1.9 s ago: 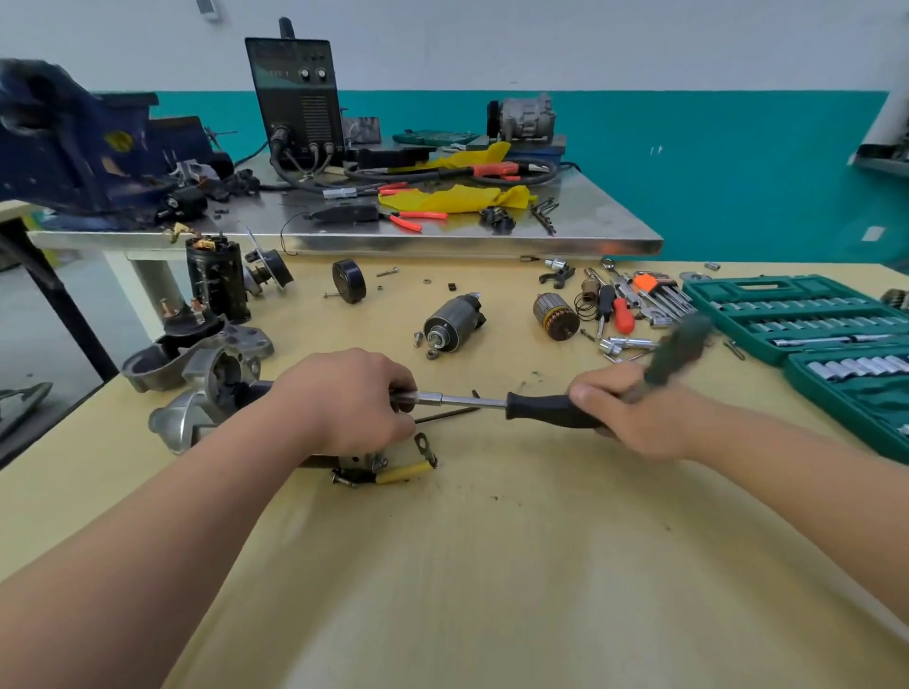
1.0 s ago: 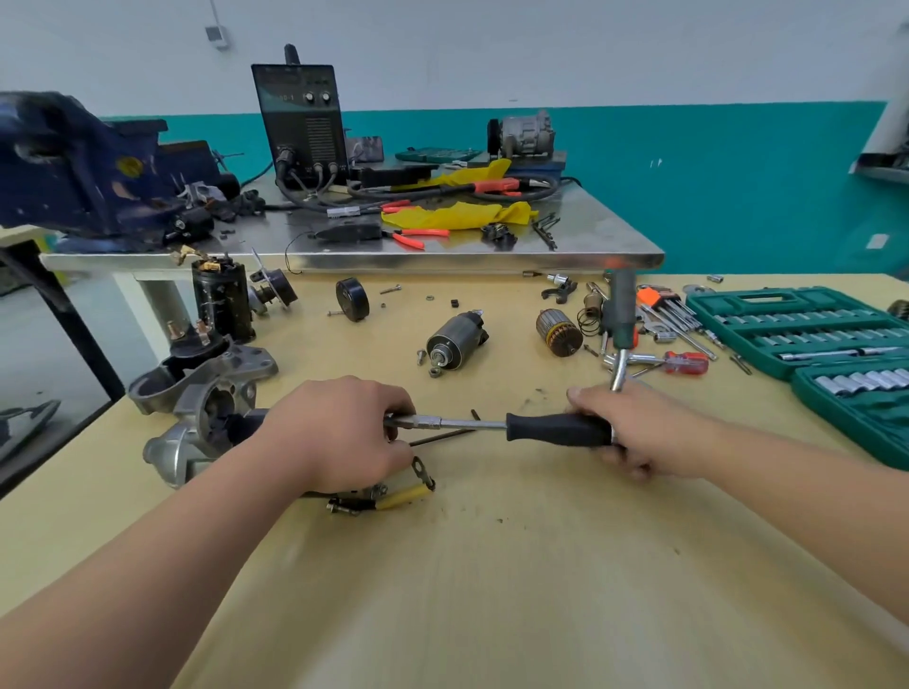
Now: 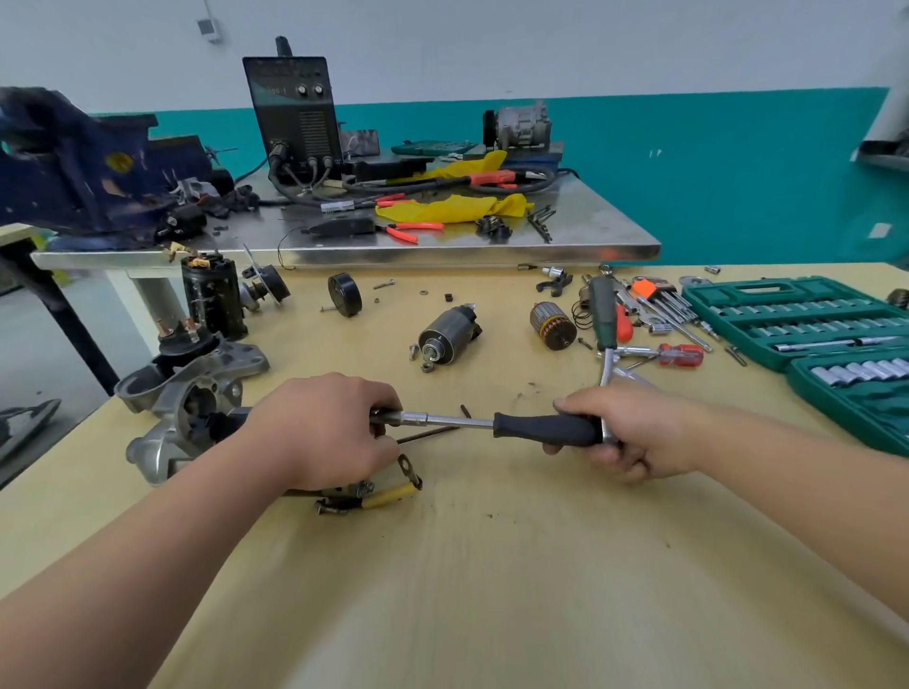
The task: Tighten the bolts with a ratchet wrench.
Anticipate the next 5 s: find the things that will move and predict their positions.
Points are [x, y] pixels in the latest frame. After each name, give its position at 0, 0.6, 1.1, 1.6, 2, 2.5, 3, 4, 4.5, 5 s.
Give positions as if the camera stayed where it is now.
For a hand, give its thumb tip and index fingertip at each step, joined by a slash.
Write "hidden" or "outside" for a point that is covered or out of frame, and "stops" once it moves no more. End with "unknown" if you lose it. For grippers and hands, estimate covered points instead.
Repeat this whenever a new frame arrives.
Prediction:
ratchet wrench with black-handled socket extension: [565, 429] [562, 412] [549, 411] [552, 409] [553, 411] [546, 399] [542, 411] [551, 420] [548, 408] [549, 427]
starter motor: [241, 433] [240, 435] [237, 434] [231, 437] [229, 439] [233, 441] [227, 443] [238, 444] [235, 445] [228, 449]
left hand: [395, 429]/[402, 413] [394, 431]/[395, 420] [393, 432]/[397, 419] [388, 435]/[391, 424] [391, 435]/[397, 421] [391, 438]/[403, 415] [401, 414]/[404, 408] [416, 417]/[404, 409] stops
right hand: [552, 395]/[549, 445] [549, 366]/[553, 424] [550, 393]/[553, 413] [547, 368]/[546, 406] [543, 368]/[546, 416] [556, 380]/[557, 397] [540, 410]/[540, 394] [573, 366]/[555, 403] [572, 377]/[562, 408] [565, 401]/[550, 414]

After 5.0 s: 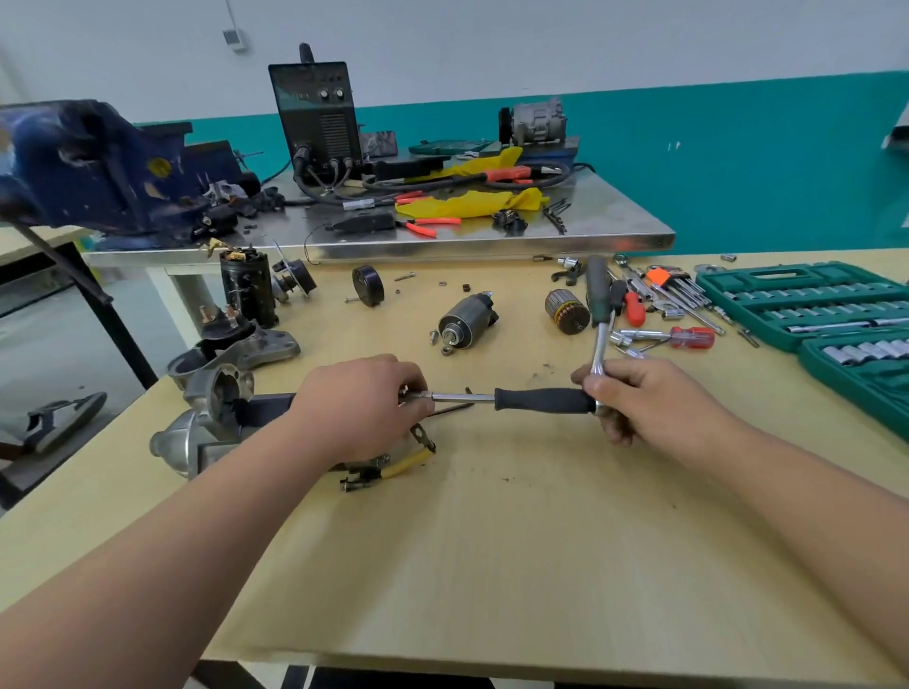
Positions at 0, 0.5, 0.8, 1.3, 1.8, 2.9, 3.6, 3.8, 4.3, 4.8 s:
ratchet wrench with black-handled socket extension: [562, 401] [564, 395] [565, 400] [566, 394] [561, 381] [567, 404] [659, 403] [635, 414] stops
starter motor: [270, 418] [271, 418] [275, 413] [271, 429] [267, 435] [269, 428] [316, 416] [313, 413] [341, 348] [496, 328]
left hand: [437, 389]/[424, 384] [434, 398]/[418, 390] [431, 402]/[423, 389] [426, 400]/[422, 386] [412, 401]/[420, 369] [399, 390]/[427, 351] [377, 487]/[386, 374] [385, 474]/[385, 375] [402, 292]/[366, 252] [521, 269]/[499, 240]
right hand: [577, 377]/[563, 389] [583, 413]/[565, 387] [584, 374]/[568, 375] [581, 335]/[562, 384] [574, 322]/[570, 367] [575, 358]/[557, 399] [677, 354]/[671, 408] [651, 381]/[692, 430] [434, 371]/[461, 321] [456, 344]/[495, 287]

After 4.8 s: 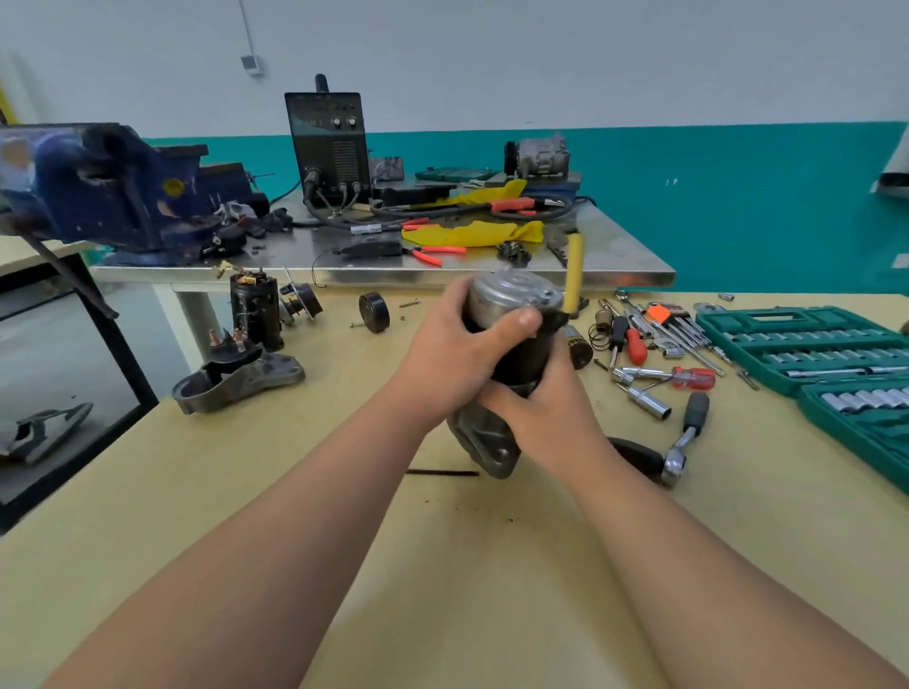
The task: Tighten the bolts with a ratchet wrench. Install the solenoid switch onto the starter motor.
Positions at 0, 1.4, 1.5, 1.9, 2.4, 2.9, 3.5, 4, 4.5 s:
starter motor: [504, 369] [476, 377] [469, 389] [497, 371] [406, 387] [399, 381] [454, 409] [483, 427] [484, 424]
cylindrical solenoid switch: hidden hidden hidden hidden [466, 351] [493, 330] [575, 332] [608, 346] [588, 344]
left hand: [531, 314]/[510, 283] [495, 384]/[480, 337] [493, 378]/[494, 329] [519, 354]/[502, 317] [417, 348]/[416, 312] [406, 355]/[420, 321] [455, 363]/[471, 354] [490, 378]/[501, 359] [499, 378]/[511, 339]
right hand: [466, 384]/[505, 328] [512, 341]/[502, 332] [526, 327]/[502, 313] [502, 358]/[497, 320] [467, 309]/[493, 345] [491, 332]/[507, 331] [599, 289]/[547, 307] [628, 287]/[556, 312] [610, 313]/[564, 318]

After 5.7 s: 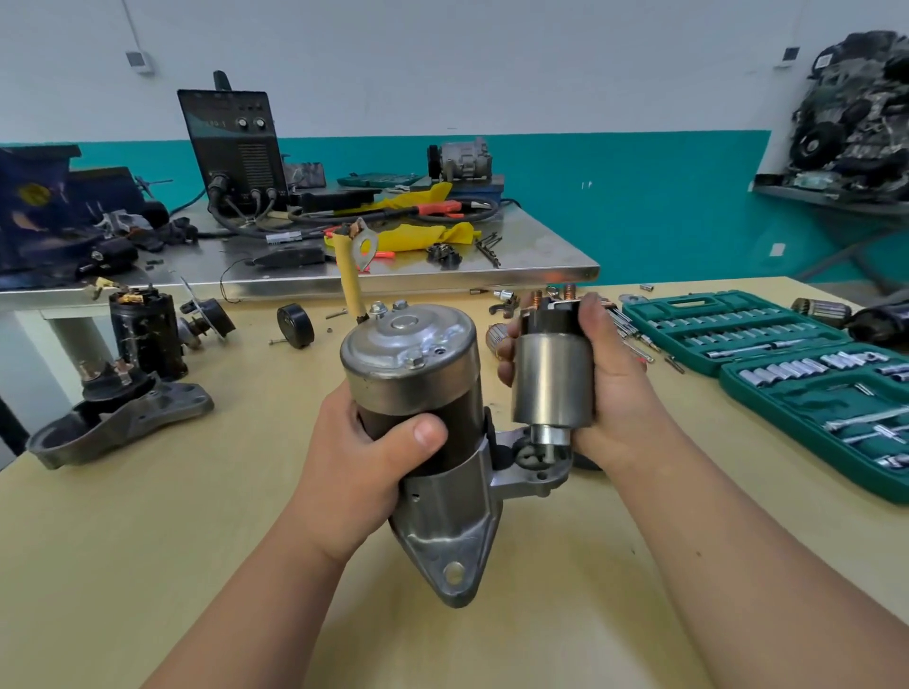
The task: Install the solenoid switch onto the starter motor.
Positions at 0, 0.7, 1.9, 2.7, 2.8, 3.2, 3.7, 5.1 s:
starter motor: [433, 455] [440, 451] [418, 462] [430, 445] [436, 441] [424, 433] [405, 424] [401, 453]
cylindrical solenoid switch: [552, 369] [543, 376] [491, 393] [518, 395] [525, 405] [512, 407] [500, 396] [449, 392]
left hand: [449, 404]/[459, 346] [461, 406]/[469, 354] [404, 357]/[471, 366] [447, 390]/[435, 357] [445, 397]/[443, 356] [430, 385]/[433, 351] [406, 367]/[416, 368] [347, 360]/[418, 368]
right hand: [580, 294]/[511, 315] [530, 295]/[508, 312] [482, 314]/[454, 308] [526, 310]/[485, 321] [514, 324]/[491, 321] [525, 343]/[484, 318] [457, 396]/[472, 361] [460, 501]/[396, 359]

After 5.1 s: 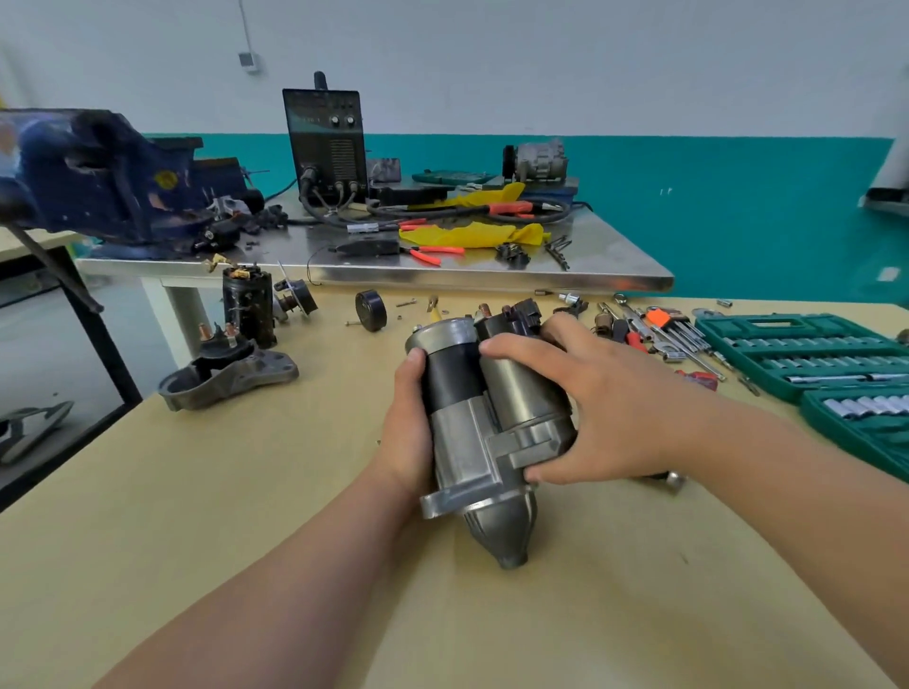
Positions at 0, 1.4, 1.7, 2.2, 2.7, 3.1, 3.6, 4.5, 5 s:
starter motor: [469, 433] [521, 534] [512, 531] [397, 547] [394, 531] [400, 524] [417, 522] [446, 515] [446, 518]
cylindrical solenoid switch: [521, 381] [516, 412] [499, 411] [372, 420] [370, 414] [379, 406] [390, 412] [411, 411] [413, 414]
small silver bolt: hidden [444, 368] [444, 368] [444, 368] [421, 355] [404, 344] [435, 494] [467, 491] [472, 497]
left hand: [427, 344]/[487, 359] [552, 499]/[509, 353] [532, 492]/[492, 362] [401, 509]/[373, 369] [409, 496]/[365, 370] [416, 481]/[371, 364] [441, 481]/[382, 366] [469, 473]/[399, 364] [474, 482]/[399, 368]
right hand: [521, 483]/[476, 345] [525, 509]/[500, 353] [528, 475]/[497, 355] [495, 397]/[486, 396] [445, 361]/[433, 355] [425, 328]/[425, 338] [451, 464]/[457, 474] [479, 459]/[478, 448] [485, 460]/[482, 437]

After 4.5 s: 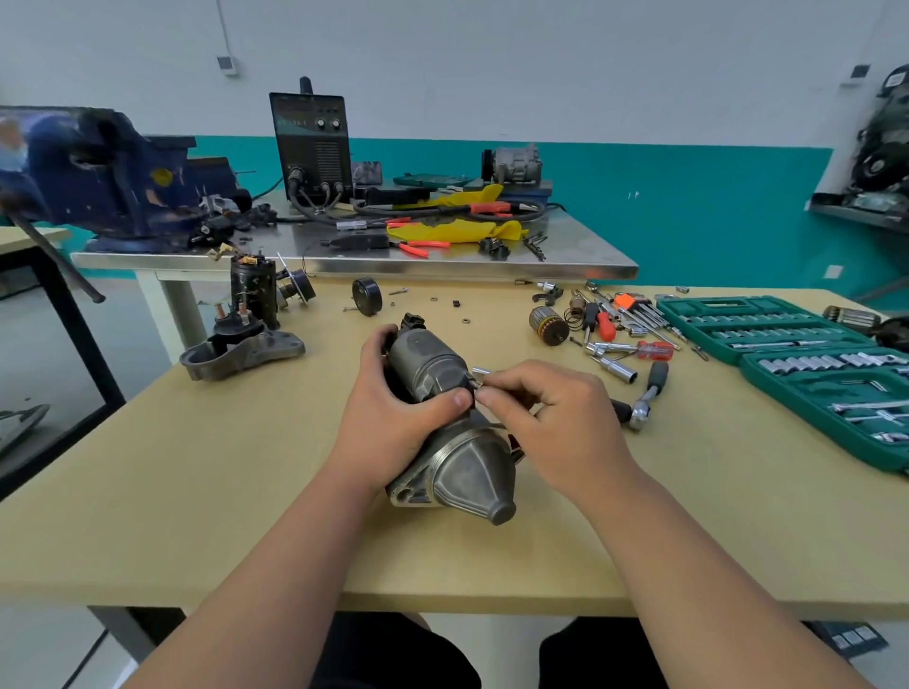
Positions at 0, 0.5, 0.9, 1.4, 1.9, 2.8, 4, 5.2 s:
ratchet wrench with black-handled socket extension: [626, 412] [626, 412] [626, 412] [626, 412] [626, 412] [608, 408] [676, 411] [683, 396]
starter motor: [452, 440] [452, 442] [465, 439] [468, 437] [471, 439] [474, 427] [463, 395] [461, 396]
cylindrical solenoid switch: [420, 358] [423, 360] [435, 357] [439, 354] [441, 358] [441, 353] [429, 334] [427, 334]
small silver bolt: [476, 391] [479, 398] [493, 384] [497, 378] [497, 382] hidden hidden hidden
left hand: [471, 400]/[407, 325] [475, 407]/[407, 326] [492, 401]/[413, 321] [494, 402]/[424, 315] [490, 404]/[439, 321] [493, 394]/[435, 314] [484, 354]/[417, 300] [480, 355]/[411, 302]
right hand: [478, 390]/[477, 383] [482, 393]/[480, 375] [491, 369]/[497, 395] [496, 364]/[504, 406] [502, 360]/[504, 400] [616, 370]/[609, 372] [648, 432]/[655, 405] [657, 415]/[663, 392]

